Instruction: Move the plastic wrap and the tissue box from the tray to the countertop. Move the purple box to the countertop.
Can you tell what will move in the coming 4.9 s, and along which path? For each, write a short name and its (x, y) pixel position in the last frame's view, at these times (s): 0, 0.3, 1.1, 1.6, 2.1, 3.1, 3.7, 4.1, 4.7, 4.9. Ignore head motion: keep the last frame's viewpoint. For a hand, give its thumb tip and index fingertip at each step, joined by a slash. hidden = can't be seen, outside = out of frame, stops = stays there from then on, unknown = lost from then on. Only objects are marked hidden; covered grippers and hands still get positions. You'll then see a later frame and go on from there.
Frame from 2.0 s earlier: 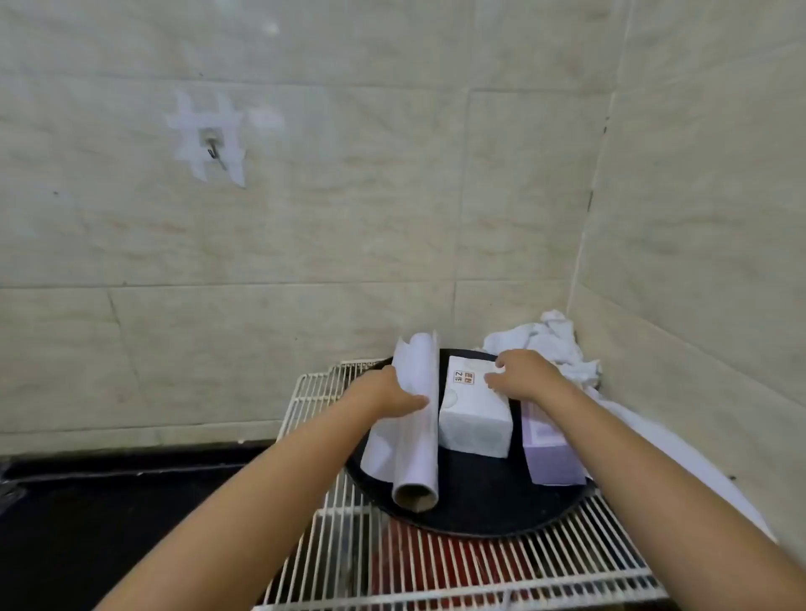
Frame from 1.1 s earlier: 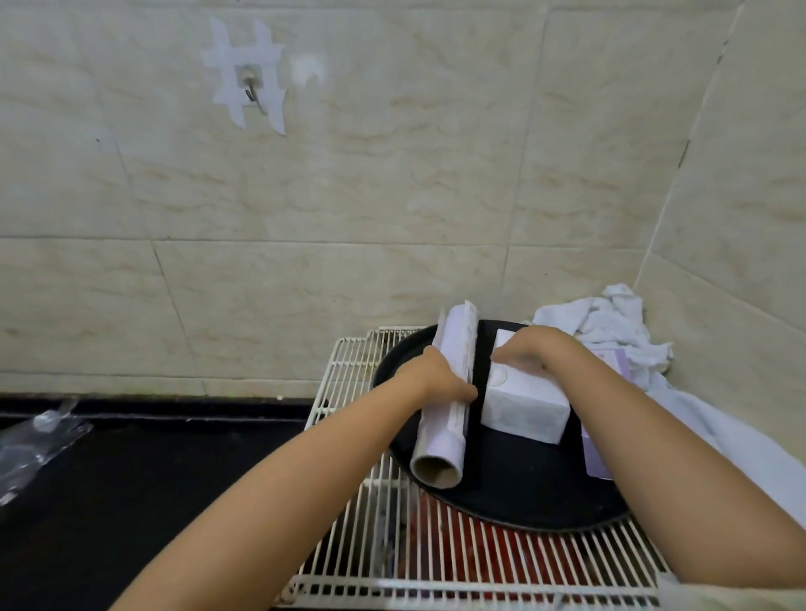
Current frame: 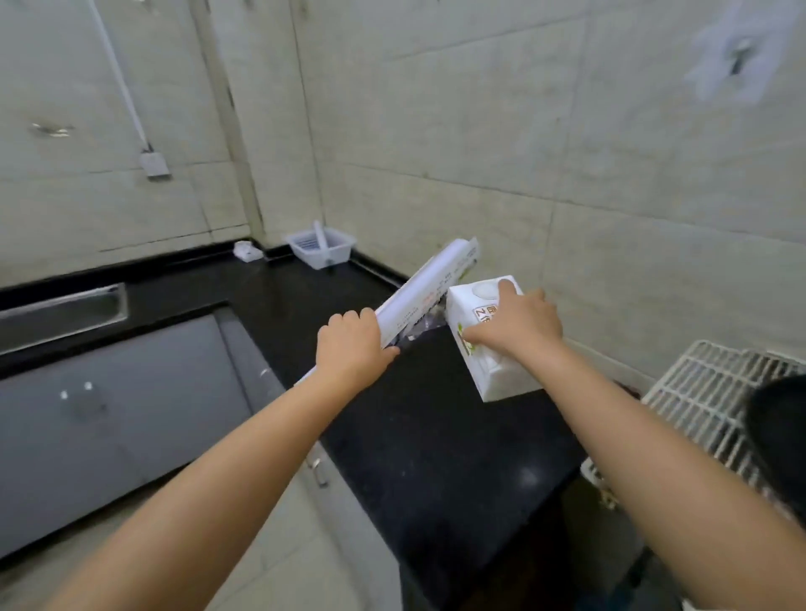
thick plastic wrap roll: (397, 310) (245, 334) (350, 359) (410, 373) (407, 374) (430, 367) stops
white cardboard sleeve: (403, 320) (255, 343) (346, 361) (407, 371) (402, 356) hidden hidden hidden (390, 371) (390, 371)
full white tissue box: (494, 338) (325, 355) (422, 404) (447, 428) (442, 424) (453, 422) stops
purple cardboard box: outside outside outside outside outside outside outside outside (678, 355) (512, 361)
left hand: (397, 345)/(365, 326) (234, 368)/(205, 357) (330, 373)/(323, 363) (398, 383)/(391, 372) (393, 388)/(402, 361) (658, 534)/(679, 516) outside outside (562, 353)/(550, 324) (418, 370)/(411, 348)
right hand: (461, 330)/(495, 292) (294, 350)/(328, 314) (406, 388)/(446, 380) (433, 412)/(473, 417) (432, 404)/(470, 411) outside outside outside (668, 355)/(701, 323) (502, 363)/(523, 335)

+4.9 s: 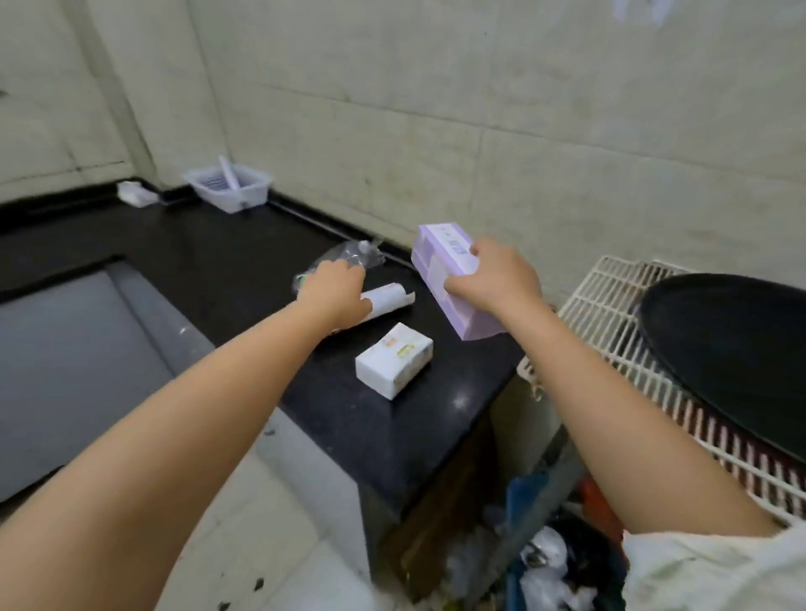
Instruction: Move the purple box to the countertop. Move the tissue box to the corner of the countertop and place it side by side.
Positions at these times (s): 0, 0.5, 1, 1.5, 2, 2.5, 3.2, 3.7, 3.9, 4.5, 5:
thick plastic wrap roll: (374, 302) (374, 302) (374, 302) (374, 302) (339, 316) stops
white cardboard sleeve: (382, 310) (382, 310) (382, 310) (382, 310) (315, 287) (346, 316) stops
full white tissue box: (394, 359) (394, 359) (394, 359) (394, 359) (394, 359) (392, 360) (235, 247) (111, 228) (107, 203) (150, 193) (159, 197)
purple cardboard box: (456, 280) (283, 337) (331, 334) (334, 330) (334, 345) stops
left hand: (365, 298)/(355, 277) (194, 351)/(198, 337) (265, 340)/(271, 328) (308, 317)/(315, 308) (320, 311)/(335, 306) (314, 300)/(328, 289) (168, 261)/(170, 255) (4, 241)/(3, 240) (3, 222)/(1, 221) (97, 197)/(97, 197) (132, 197)/(134, 197)
right hand: (447, 281)/(465, 254) (276, 344)/(303, 318) (325, 345)/(353, 325) (322, 339)/(346, 336) (344, 339)/(365, 344) (371, 352)/(413, 348) (218, 247)/(245, 228) (93, 229)/(114, 210) (87, 205)/(107, 182) (135, 190)/(151, 176) (145, 194)/(158, 180)

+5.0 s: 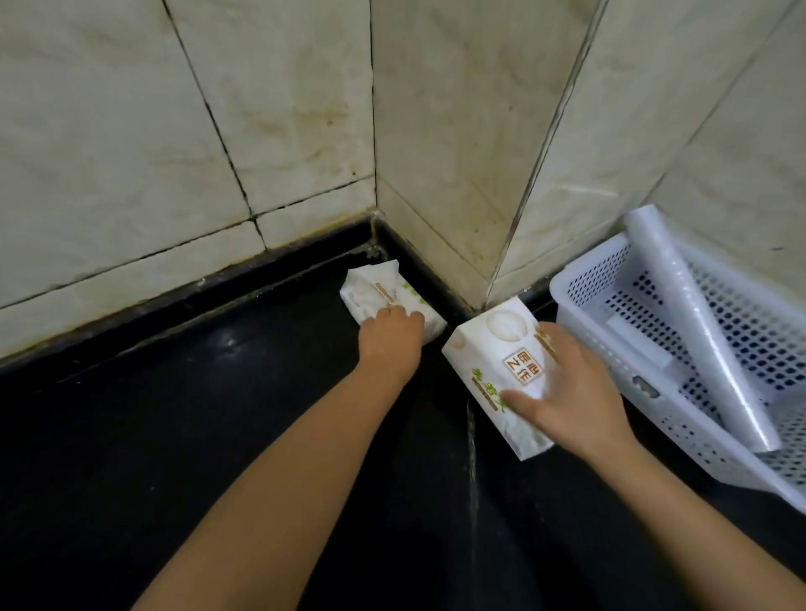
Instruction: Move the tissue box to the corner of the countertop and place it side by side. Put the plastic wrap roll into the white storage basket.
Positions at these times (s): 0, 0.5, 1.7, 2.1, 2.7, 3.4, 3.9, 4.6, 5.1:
full white tissue box: (508, 375) (395, 317) (412, 311) stops
opened white tissue pack: (390, 302) (287, 323) (355, 348) stops
left hand: (407, 333)/(404, 319) (284, 379)/(282, 367) (444, 584)/(448, 517) unknown
right hand: (496, 399)/(526, 329) (385, 327)/(413, 277) outside unknown

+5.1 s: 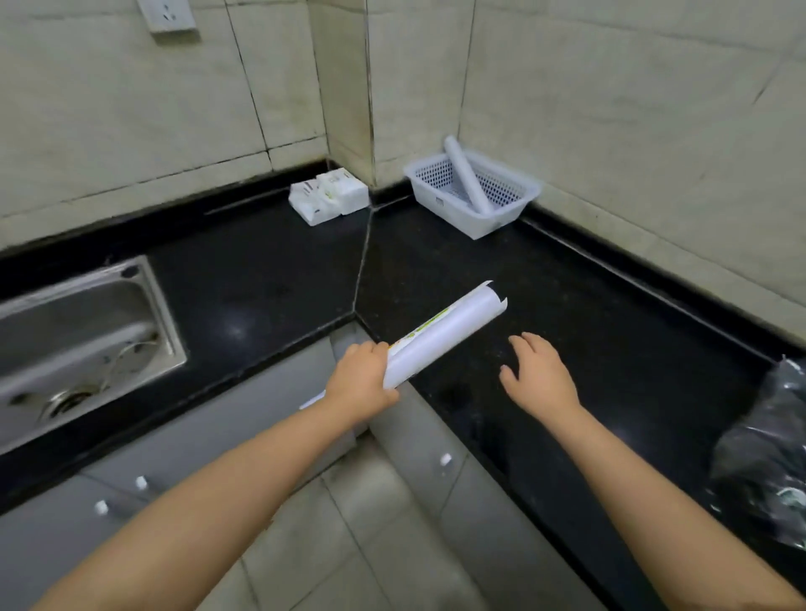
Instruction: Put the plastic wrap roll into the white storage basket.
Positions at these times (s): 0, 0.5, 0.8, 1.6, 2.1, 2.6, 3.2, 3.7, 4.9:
thick plastic wrap roll: (409, 355) (411, 299) (444, 283) (451, 276) (505, 187) (525, 182) (486, 166) (479, 184) (484, 183)
white cardboard sleeve: (409, 340) (412, 288) (446, 275) (458, 263) (464, 277) stops
left hand: (392, 386)/(383, 361) (392, 310)/(395, 296) (417, 275)/(435, 261) (419, 246)/(426, 239) (448, 158)/(449, 160) (484, 188)/(466, 168) (465, 188)/(444, 167) (470, 192)/(447, 172) (458, 221)/(466, 216)
right hand: (502, 364)/(512, 334) (454, 309)/(453, 263) (465, 289)/(465, 266) (456, 282)/(464, 262) (500, 191)/(509, 178) (510, 180)/(522, 173) (480, 166)/(490, 160) (478, 188)/(489, 172) (525, 227)/(526, 220)

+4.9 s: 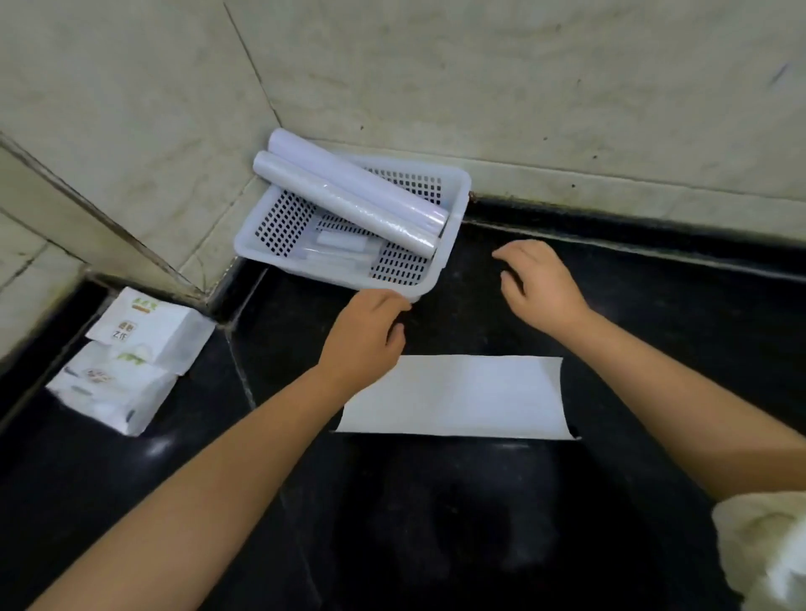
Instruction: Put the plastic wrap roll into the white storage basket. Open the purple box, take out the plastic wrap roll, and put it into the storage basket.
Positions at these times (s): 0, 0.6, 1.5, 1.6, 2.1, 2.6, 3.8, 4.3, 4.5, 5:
purple cardboard box: hidden outside outside outside outside outside outside (375, 597) (338, 547) (332, 543)
left hand: (395, 327)/(400, 302) outside outside outside outside outside outside outside/(323, 544) (318, 578)/(298, 511) (315, 581)/(304, 495)
right hand: (506, 276)/(497, 257) outside unknown

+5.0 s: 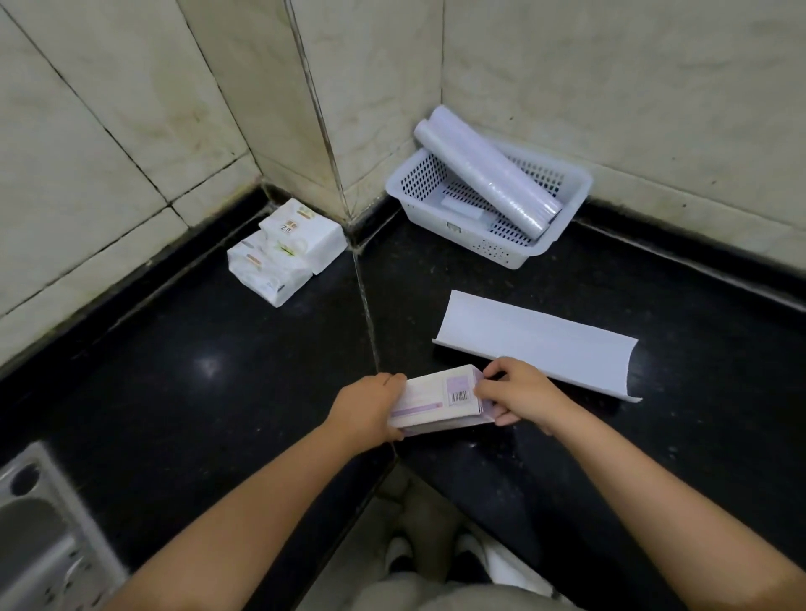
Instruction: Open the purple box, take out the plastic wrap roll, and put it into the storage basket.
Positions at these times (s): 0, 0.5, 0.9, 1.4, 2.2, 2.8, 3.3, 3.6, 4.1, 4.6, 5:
purple cardboard box: (431, 401) (410, 402) (407, 399) (416, 400) (409, 401) (401, 407) (343, 389) (341, 383) (341, 383) (341, 383) hidden
short bluish plastic roll: hidden hidden hidden hidden (464, 397) (465, 381) (466, 368) (456, 367) (430, 331) (460, 265) (542, 188)
left hand: (406, 429)/(407, 372) (401, 431)/(391, 379) (398, 429)/(389, 380) (401, 431)/(394, 376) (395, 434)/(393, 386) (382, 438)/(384, 391) (336, 409)/(331, 346) (428, 379)/(435, 345) (371, 350)/(387, 332) (431, 279)/(424, 267) (454, 209)/(458, 205)
right hand: (471, 388)/(474, 380) (501, 381)/(490, 373) (460, 413)/(446, 372) (472, 392)/(469, 343) (475, 406)/(435, 367) (443, 400)/(444, 394) (516, 360)/(503, 362) (498, 370)/(483, 370) (460, 334)/(468, 345) (486, 268)/(486, 260) (567, 214)/(567, 214)

